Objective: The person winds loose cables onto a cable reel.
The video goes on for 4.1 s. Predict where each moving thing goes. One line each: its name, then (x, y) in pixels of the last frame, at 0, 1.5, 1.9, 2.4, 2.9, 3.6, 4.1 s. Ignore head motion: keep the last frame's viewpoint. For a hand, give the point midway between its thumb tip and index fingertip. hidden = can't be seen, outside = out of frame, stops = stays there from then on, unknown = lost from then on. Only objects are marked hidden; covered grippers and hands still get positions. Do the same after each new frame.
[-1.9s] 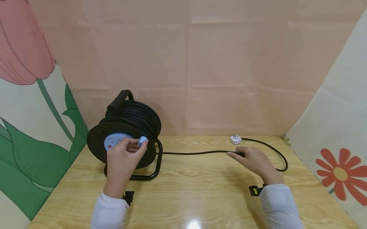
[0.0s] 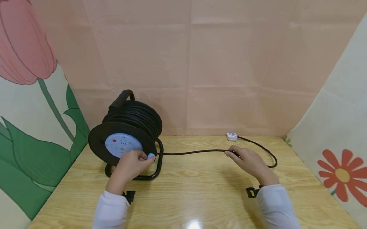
black cable with white plug: (232, 152) (231, 154) (231, 154) (231, 154) (227, 155) (223, 154) (220, 155)
left hand: (160, 161) (153, 173) (150, 173) (146, 174) (140, 175) (131, 172) (122, 168)
right hand: (235, 155) (234, 158) (236, 158) (238, 158) (239, 159) (241, 159) (243, 160)

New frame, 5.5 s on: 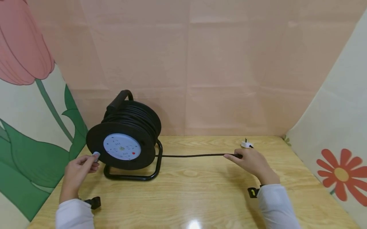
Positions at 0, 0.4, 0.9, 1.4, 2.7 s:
black cable with white plug: (214, 155) (214, 144) (215, 146) (214, 144) (214, 147)
left hand: (107, 158) (107, 158) (107, 157) (103, 153) (101, 144)
right hand: (242, 159) (247, 148) (252, 149) (252, 147) (257, 146)

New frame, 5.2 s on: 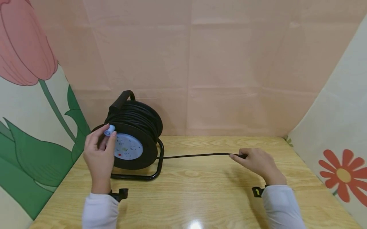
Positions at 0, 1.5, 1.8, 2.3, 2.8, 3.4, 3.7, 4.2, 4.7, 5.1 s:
black cable with white plug: (206, 154) (201, 157) (199, 157) (196, 158) (193, 158) (191, 159) (190, 160) (186, 161) (179, 161) (176, 161)
left hand: (121, 129) (141, 133) (145, 135) (149, 137) (157, 143) (159, 146) (162, 150) (163, 155) (161, 163) (158, 167)
right hand: (246, 160) (235, 156) (231, 156) (226, 158) (220, 160) (217, 161) (213, 163) (206, 164) (195, 164) (189, 164)

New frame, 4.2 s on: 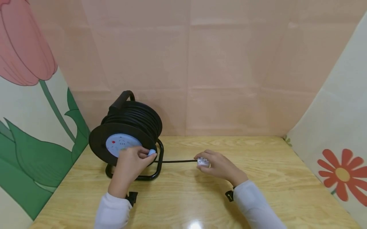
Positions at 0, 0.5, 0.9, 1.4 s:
black cable with white plug: (186, 161) (179, 161) (175, 161) (169, 162)
left hand: (162, 155) (160, 163) (158, 167) (150, 173)
right hand: (206, 164) (195, 164) (189, 164) (179, 165)

